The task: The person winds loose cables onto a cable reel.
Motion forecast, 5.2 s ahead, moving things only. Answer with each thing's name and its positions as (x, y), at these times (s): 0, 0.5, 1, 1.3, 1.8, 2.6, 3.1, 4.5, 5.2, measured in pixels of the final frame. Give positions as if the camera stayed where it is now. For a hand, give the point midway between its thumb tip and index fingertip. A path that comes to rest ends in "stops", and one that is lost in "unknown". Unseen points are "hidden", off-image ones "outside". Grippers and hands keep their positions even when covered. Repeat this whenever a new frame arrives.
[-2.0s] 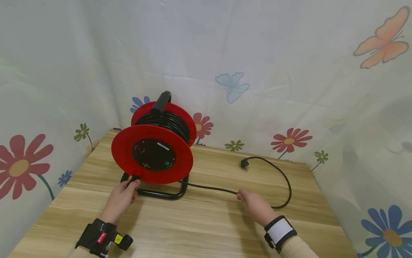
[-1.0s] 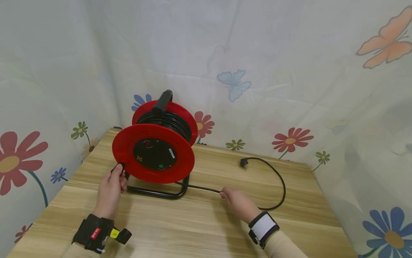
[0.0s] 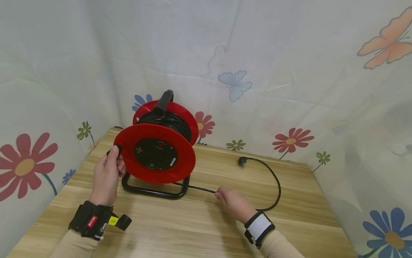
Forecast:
red cable reel: (157, 146) (157, 146) (157, 147) (157, 146) (157, 146) (158, 146) (158, 146) (158, 146) (166, 147)
black power cable with plug: (265, 209) (263, 210) (251, 201) (259, 196) (255, 196) (249, 194) (247, 195) (239, 194) (236, 195)
left hand: (126, 152) (129, 147) (129, 147) (130, 147) (134, 145) (142, 142) (146, 142) (158, 142) (166, 145)
right hand: (220, 194) (223, 196) (257, 204) (267, 200) (261, 198) (255, 197) (252, 197) (245, 197) (241, 197)

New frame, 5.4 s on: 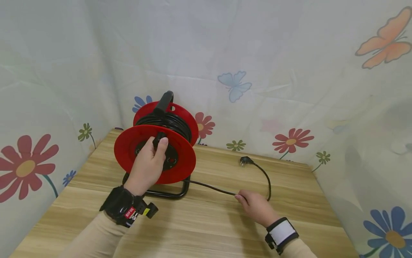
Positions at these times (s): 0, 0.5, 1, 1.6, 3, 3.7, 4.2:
red cable reel: (154, 133) (154, 134) (155, 141) (156, 146) stops
black power cable with plug: (234, 194) (232, 195) (228, 190) (220, 186) (243, 196) (237, 187) (239, 187)
left hand: (170, 146) (175, 147) (181, 149) (188, 155) (195, 172) stops
right hand: (239, 197) (236, 196) (232, 193) (224, 188) (211, 189) (257, 194) (267, 196)

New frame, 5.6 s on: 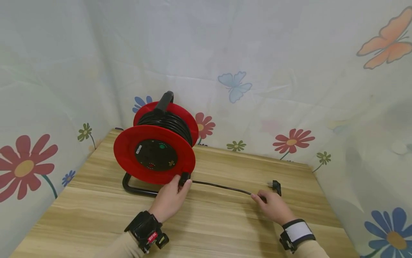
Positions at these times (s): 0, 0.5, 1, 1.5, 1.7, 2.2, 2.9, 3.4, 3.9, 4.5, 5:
black power cable with plug: (236, 189) (234, 189) (231, 190) (228, 189) (226, 189) (226, 189) (232, 183) (235, 181) (234, 184) (230, 188) (225, 188)
left hand: (192, 183) (187, 186) (182, 187) (175, 189) (173, 190) (167, 190) (159, 189) (157, 190) (153, 189) (143, 183) (136, 178)
right hand: (255, 196) (250, 196) (246, 196) (243, 196) (242, 196) (242, 195) (253, 187) (259, 188) (261, 191) (253, 193) (244, 192)

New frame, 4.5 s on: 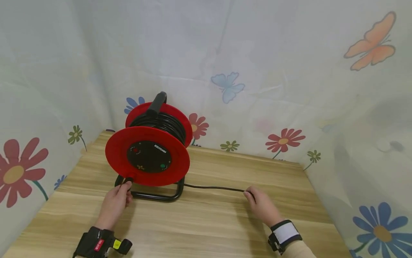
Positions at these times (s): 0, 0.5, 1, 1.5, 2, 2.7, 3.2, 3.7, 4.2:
red cable reel: (150, 148) (150, 149) (150, 149) (150, 149) (151, 149) (151, 149) (151, 150) (151, 150) (159, 151)
black power cable with plug: (224, 188) (219, 188) (213, 186) (209, 184) (203, 183) (199, 184) (195, 185) (192, 187) (188, 189)
left hand: (136, 185) (129, 180) (125, 177) (119, 169) (117, 160) (124, 148) (134, 145) (147, 143) (157, 146)
right hand: (247, 192) (238, 191) (229, 189) (222, 186) (213, 186) (203, 185) (197, 186) unknown

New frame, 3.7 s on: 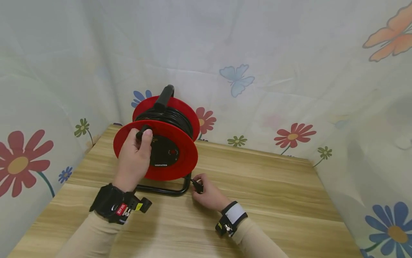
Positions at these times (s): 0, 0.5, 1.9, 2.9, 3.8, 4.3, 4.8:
left hand: (155, 137) (165, 140) (191, 153) (197, 172) (196, 174) (192, 179) (189, 180)

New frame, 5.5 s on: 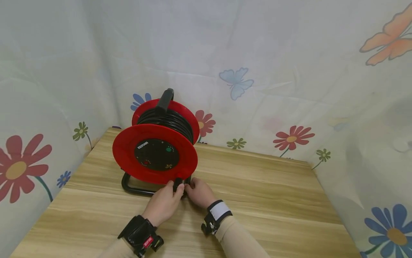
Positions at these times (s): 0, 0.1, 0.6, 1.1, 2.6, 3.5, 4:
left hand: (184, 184) (182, 185) (174, 186) (164, 189) (135, 181) (128, 175) (128, 174)

